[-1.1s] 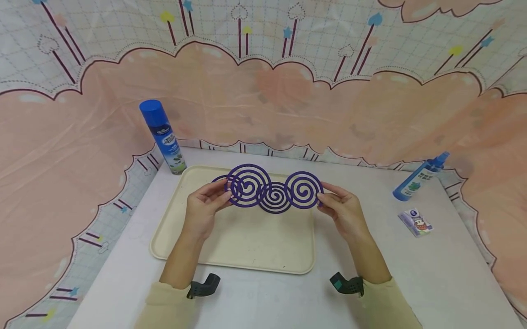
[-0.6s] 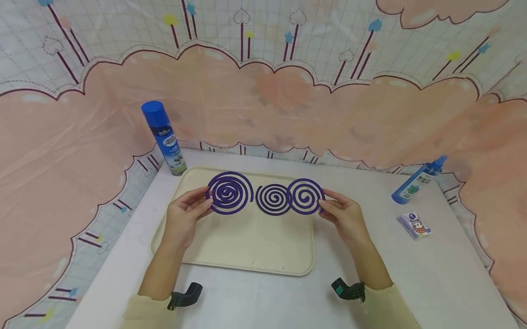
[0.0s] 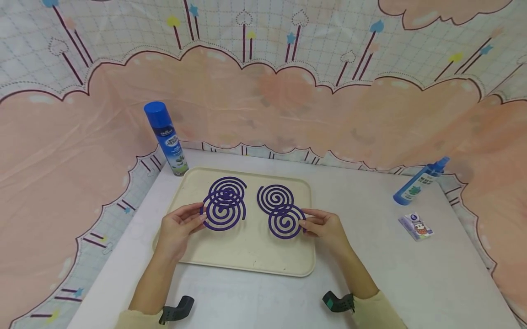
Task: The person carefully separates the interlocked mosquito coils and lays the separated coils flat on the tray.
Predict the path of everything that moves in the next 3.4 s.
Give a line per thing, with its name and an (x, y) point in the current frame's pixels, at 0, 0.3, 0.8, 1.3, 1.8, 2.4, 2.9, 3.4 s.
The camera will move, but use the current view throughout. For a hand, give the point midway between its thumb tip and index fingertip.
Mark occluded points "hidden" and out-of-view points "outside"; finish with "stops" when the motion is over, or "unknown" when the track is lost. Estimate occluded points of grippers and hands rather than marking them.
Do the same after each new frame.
purple spiral mosquito coil: (223, 211) (224, 224) (225, 230) (223, 232) stops
purple spiral mosquito coil: (287, 221) (279, 232) (276, 235) (276, 235) (273, 237) stops
left hand: (200, 210) (203, 221) (204, 226) (202, 227) stops
right hand: (296, 216) (287, 224) (284, 227) (284, 231) stops

